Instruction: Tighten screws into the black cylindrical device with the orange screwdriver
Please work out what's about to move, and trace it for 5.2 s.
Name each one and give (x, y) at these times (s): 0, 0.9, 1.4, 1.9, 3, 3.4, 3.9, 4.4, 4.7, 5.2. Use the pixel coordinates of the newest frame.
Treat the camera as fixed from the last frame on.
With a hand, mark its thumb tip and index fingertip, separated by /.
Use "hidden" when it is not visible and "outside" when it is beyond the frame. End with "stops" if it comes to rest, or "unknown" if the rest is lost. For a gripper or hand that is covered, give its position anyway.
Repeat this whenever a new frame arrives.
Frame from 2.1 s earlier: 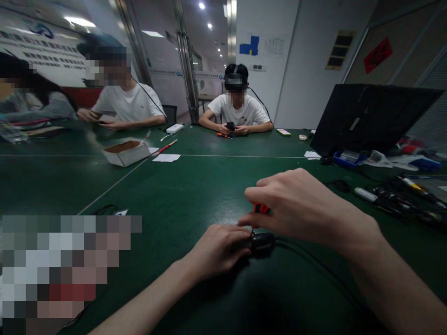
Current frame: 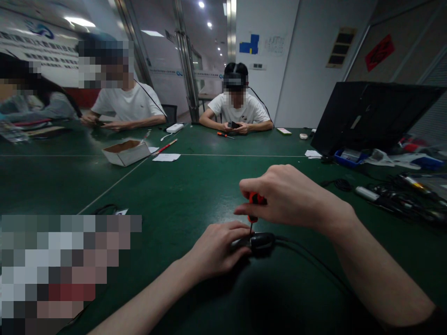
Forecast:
orange and black screwdriver: (254, 205) (253, 208) (253, 206) (254, 218) (272, 223) (278, 236) (279, 236) (275, 232) (275, 228) (277, 233)
left hand: (247, 250)/(256, 239) (246, 253)/(248, 239) (246, 253)/(242, 243) (247, 251)/(245, 239) (251, 257)/(257, 244) (252, 263)/(257, 251) stops
right hand: (239, 212)/(253, 205) (249, 213)/(255, 211) (245, 212)/(251, 204) (259, 227)/(253, 221) (268, 235)/(278, 205) (268, 244)/(281, 220) (268, 245)/(281, 221) (269, 242)/(283, 217) (269, 239)/(281, 215) (267, 243)/(284, 218)

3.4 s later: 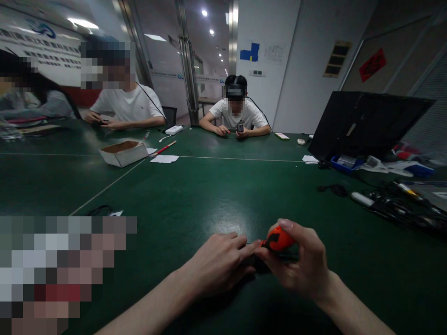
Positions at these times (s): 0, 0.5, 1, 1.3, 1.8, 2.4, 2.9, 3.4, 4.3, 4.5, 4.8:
orange and black screwdriver: (277, 239) (277, 240) (274, 236) (274, 232) (276, 236) (273, 235) (272, 234) stops
right hand: (266, 248)/(280, 223) (266, 248)/(280, 224) (268, 246)/(282, 220) (268, 243)/(280, 218) (266, 246)/(283, 221) (266, 246)/(278, 218) (268, 246)/(275, 218) (270, 245)/(276, 215) (268, 244)/(272, 214) (268, 242)/(275, 214) (268, 243)/(271, 215)

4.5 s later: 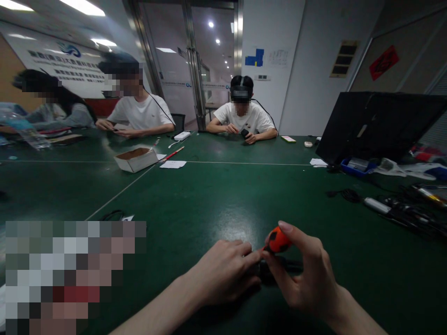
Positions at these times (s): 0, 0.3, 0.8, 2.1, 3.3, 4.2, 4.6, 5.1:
right hand: (274, 252)/(279, 225) (273, 253)/(275, 225) (275, 253)/(278, 222) (270, 257)/(274, 228) (270, 247)/(287, 216) (273, 247)/(280, 212) (269, 249)/(280, 215) (270, 249)/(288, 219)

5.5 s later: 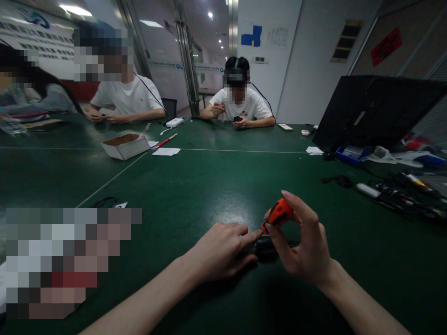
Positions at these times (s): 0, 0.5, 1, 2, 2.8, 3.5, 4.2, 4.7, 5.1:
orange and black screwdriver: (277, 216) (273, 215) (274, 214) (276, 217) (283, 219) (290, 221) (290, 223) (283, 222) (288, 224)
right hand: (273, 227)/(286, 194) (270, 228)/(279, 194) (270, 230)/(278, 197) (267, 230)/(281, 197) (273, 227)/(287, 205) (277, 225)/(302, 206) (277, 229)/(304, 210) (276, 237)/(296, 211) (278, 233)/(300, 211)

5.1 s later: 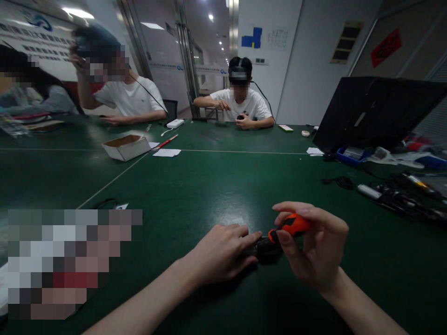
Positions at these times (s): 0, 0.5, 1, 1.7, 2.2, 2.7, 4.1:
orange and black screwdriver: (289, 226) (294, 230) (274, 220) (275, 218) (288, 225) stops
right hand: (279, 235)/(301, 214) (277, 237)/(308, 220) (287, 227)/(282, 208) (283, 226)/(284, 207) (277, 232)/(300, 210) (277, 238)/(302, 215) (279, 235)/(303, 219)

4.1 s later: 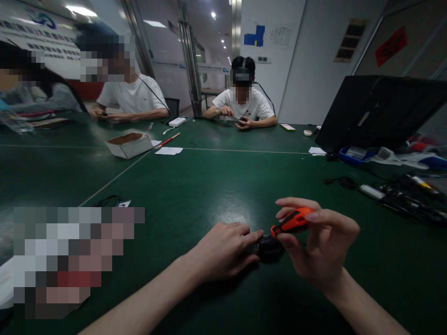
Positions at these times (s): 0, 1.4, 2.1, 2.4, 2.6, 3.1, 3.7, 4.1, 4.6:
orange and black screwdriver: (291, 221) (285, 220) (281, 216) (290, 222) (279, 217) (293, 226) (296, 224) (276, 213) (266, 206)
right hand: (282, 233)/(307, 218) (280, 232)/(300, 209) (281, 229)/(297, 203) (276, 231)/(304, 209) (283, 228)/(291, 207) (280, 236)/(312, 212) (280, 232)/(311, 215) (283, 218)/(276, 202) (271, 213)/(263, 204)

